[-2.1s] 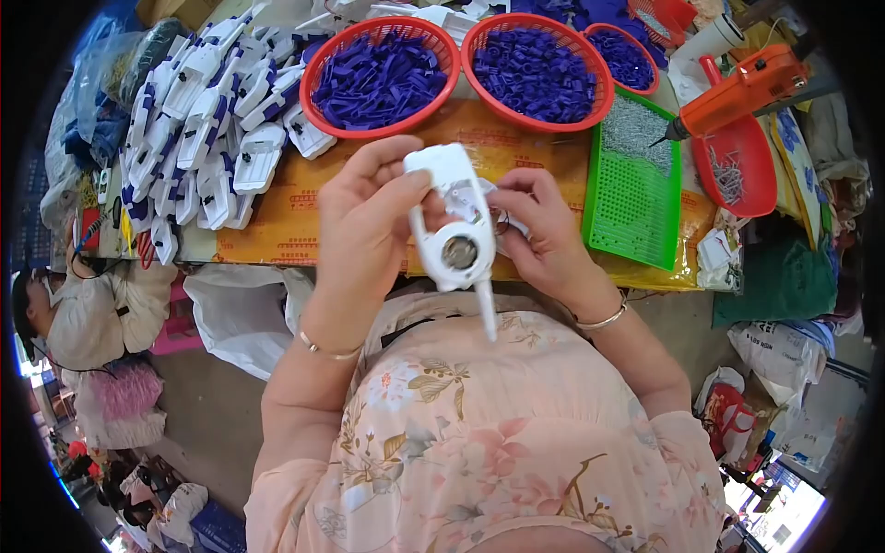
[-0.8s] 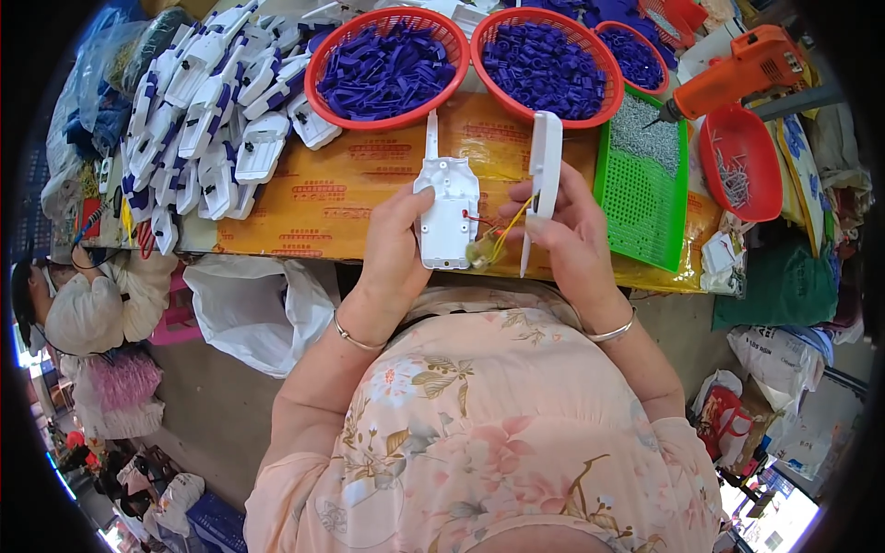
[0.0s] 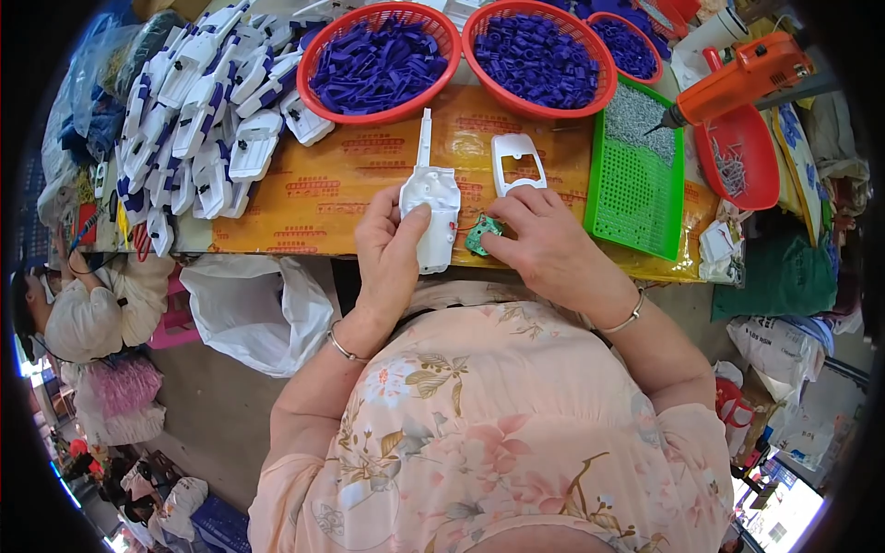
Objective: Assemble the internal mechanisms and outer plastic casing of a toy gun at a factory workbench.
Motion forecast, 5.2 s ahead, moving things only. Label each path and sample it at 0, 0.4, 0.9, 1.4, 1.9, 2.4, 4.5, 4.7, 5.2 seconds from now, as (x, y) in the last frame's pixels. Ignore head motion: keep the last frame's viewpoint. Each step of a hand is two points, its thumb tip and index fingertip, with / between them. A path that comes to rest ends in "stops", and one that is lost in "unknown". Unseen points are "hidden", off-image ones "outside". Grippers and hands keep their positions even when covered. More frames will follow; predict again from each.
white casing half with solid back: (430, 216) (430, 204) (470, 243) (477, 243) (492, 236) (491, 238) (495, 249) stops
small wired circuit board: (483, 235) (493, 229) (492, 221) (494, 219) (504, 211) (503, 209) (497, 221) stops
left hand: (423, 204)/(427, 188) (428, 215)/(420, 181) (478, 227)/(490, 208) (476, 229)/(492, 203) (492, 230)/(502, 201) (498, 239)/(507, 200) (482, 236)/(507, 209) (482, 233)/(511, 204) (479, 241)/(511, 211)
right hand: (509, 254)/(501, 244) (510, 230)/(500, 223) (501, 215)/(502, 211) (523, 220)/(519, 208) (530, 210)/(539, 205) (529, 217)/(538, 211) (522, 222)/(531, 219) (524, 220)/(533, 218) (520, 226)/(530, 223)

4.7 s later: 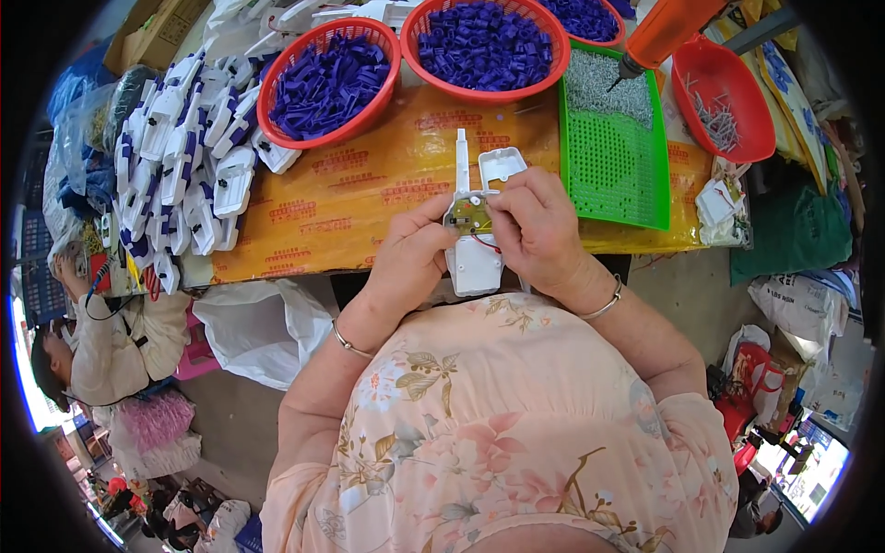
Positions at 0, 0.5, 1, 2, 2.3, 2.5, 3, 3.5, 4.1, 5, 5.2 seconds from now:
orange electric screwdriver: (669, 25) (669, 25) (669, 25) (624, 29) (730, 77) (734, 100) (709, 132) (704, 136) (734, 152) (632, 156) (624, 156)
right hand: (495, 211)/(502, 208) (491, 219)/(499, 214) (492, 217)/(498, 211) (629, 46)/outside (725, 120)/(662, 38) (719, 139)/(684, 75) (636, 148)/(660, 136) (653, 145)/(657, 126) (678, 162)/(683, 126) (524, 253)/(548, 138) (512, 246)/(539, 139)

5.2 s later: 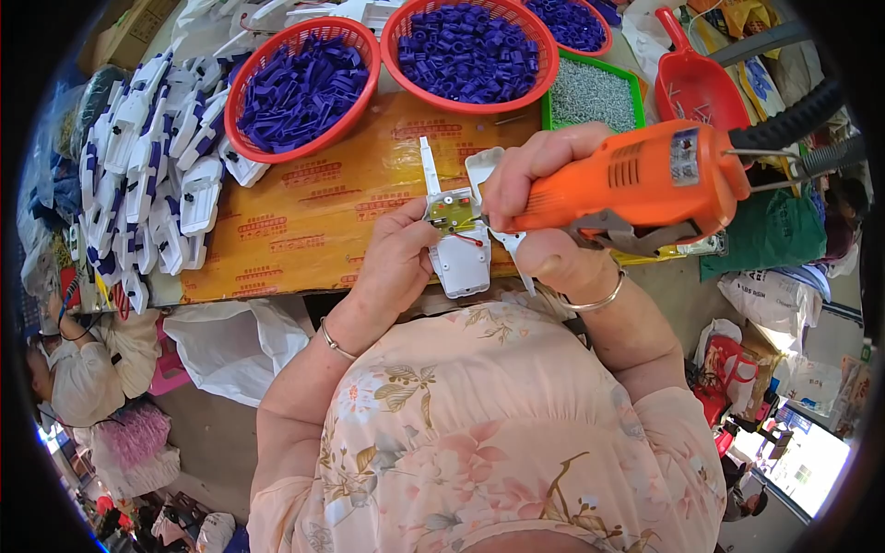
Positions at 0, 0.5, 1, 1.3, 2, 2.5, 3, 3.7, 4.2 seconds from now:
white casing half with speaker and window: (485, 180) (485, 180) (485, 180) (505, 191) (491, 212) stops
white casing half with solid back: (458, 243) (458, 245) (456, 242) (460, 245) (458, 259) stops
orange electric screwdriver: (619, 184) (610, 190) (657, 122) (651, 42) stops
left hand: (439, 234)/(466, 201) (445, 218)/(466, 201) (440, 235)/(465, 198) (448, 228)/(467, 198) (461, 233)/(479, 215) (460, 238)/(480, 221) (457, 235)/(474, 219) stops
right hand: (505, 279)/(533, 163) (465, 254)/(506, 174) (606, 216)/(625, 99) (508, 198)/(511, 166) (464, 211)/(473, 206) (462, 207)/(475, 207) (455, 208)/(462, 195) (457, 210)/(462, 196) (460, 202)/(466, 199)

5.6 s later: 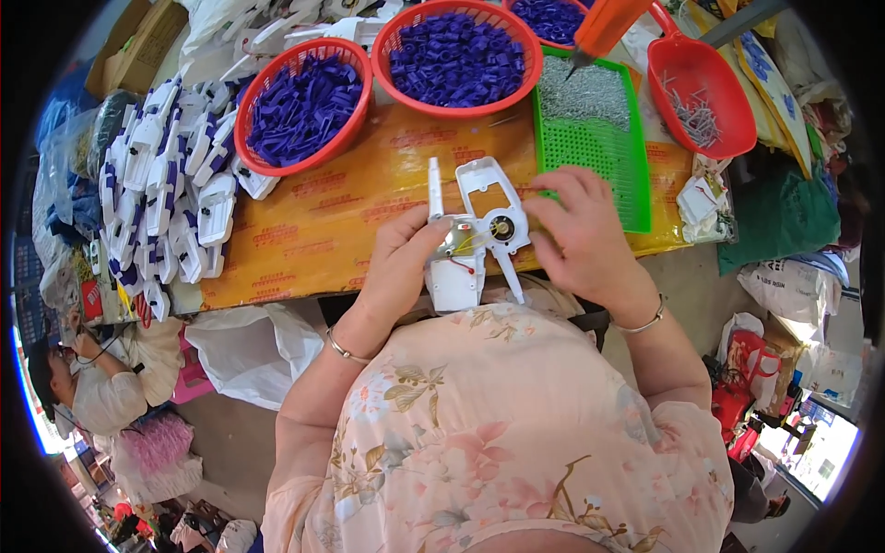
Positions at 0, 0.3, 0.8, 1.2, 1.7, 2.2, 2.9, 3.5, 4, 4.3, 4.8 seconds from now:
white casing half with solid back: (455, 263) (436, 264) (435, 261) (442, 262) (448, 264) (449, 267) stops
small wired circuit board: (455, 238) (432, 241) (432, 237) (438, 238) (445, 243) (445, 244) stops
left hand: (445, 225)/(464, 218) (419, 225)/(437, 213) (415, 211)/(438, 211) (407, 203)/(440, 208) (413, 204)/(441, 202) (420, 207)/(446, 203) (425, 207)/(447, 204) (423, 207)/(447, 202) (422, 207)/(441, 208) (418, 209)/(437, 221) (417, 211)/(438, 222)
right hand: (548, 228)/(537, 208) (526, 204)/(520, 192) (505, 144)/(502, 133) (471, 173)/(463, 165) (423, 194)/(417, 192) (425, 194)/(419, 188) (425, 190)/(419, 183) (423, 191)/(417, 186) (423, 192)/(420, 179) (486, 181)/(496, 142) (616, 6)/outside

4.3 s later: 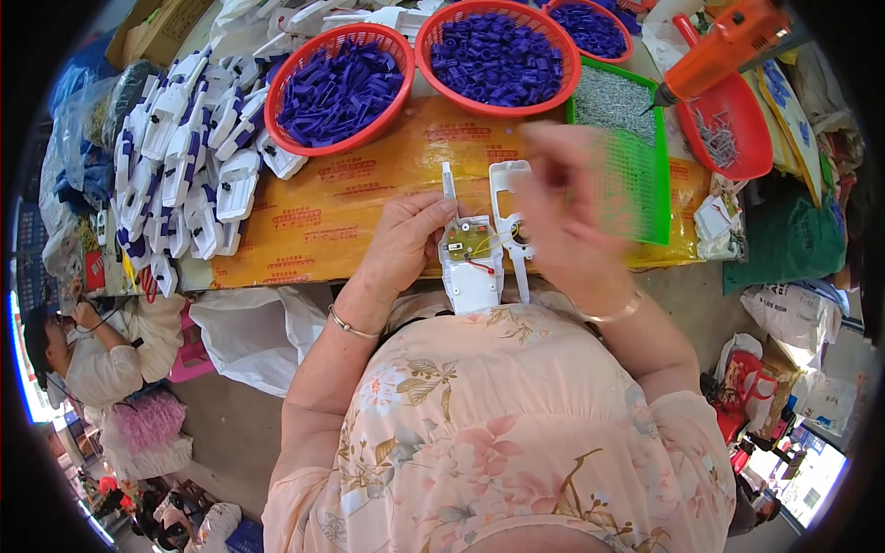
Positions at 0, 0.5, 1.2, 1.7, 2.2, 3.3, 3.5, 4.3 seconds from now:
orange electric screwdriver: (722, 48) (666, 32) (736, 124) (721, 150) (713, 161) (706, 167) (625, 136) (585, 143)
right hand: (529, 179)/(547, 141) (665, 26)/outside (695, 148)/(682, 107) (671, 172)/(673, 137) (671, 171)/(659, 152) (617, 239)/(607, 174) (505, 242)/(508, 155) (452, 233)/(488, 151)

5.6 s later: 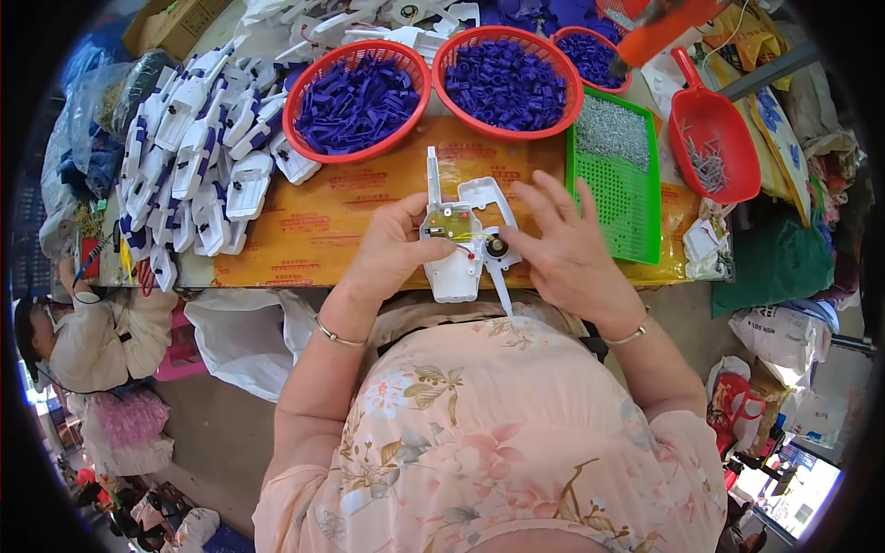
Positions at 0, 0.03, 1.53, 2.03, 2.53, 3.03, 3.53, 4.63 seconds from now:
white casing half with speaker and window: (489, 227) (489, 226) (436, 262) (447, 267) (444, 263) (449, 272) (452, 277) (450, 283)
white casing half with solid back: (451, 252) (450, 251) (433, 214) (459, 226) (459, 222) (469, 234) (474, 240) (469, 242)
small wired circuit board: (448, 224) (447, 223) (430, 202) (453, 214) (453, 208) (462, 214) (468, 221) (461, 223)
small purple plastic knob: hidden hidden hidden hidden (480, 157) (479, 193) (485, 205) (474, 206)
left hand: (452, 250)/(461, 203) (450, 249)/(460, 204) (415, 204)/(432, 190) (433, 211)/(452, 199) (431, 205)/(453, 192) (442, 212)/(461, 201) (450, 220)/(470, 209) (439, 215)/(460, 205)
right hand: (546, 249)/(525, 226) (537, 248)/(518, 229) (456, 207)/(460, 197) (461, 89)/(451, 80) (488, 152)/(476, 142) (489, 190)/(474, 181) (496, 197)/(482, 192) (480, 200)/(470, 184)

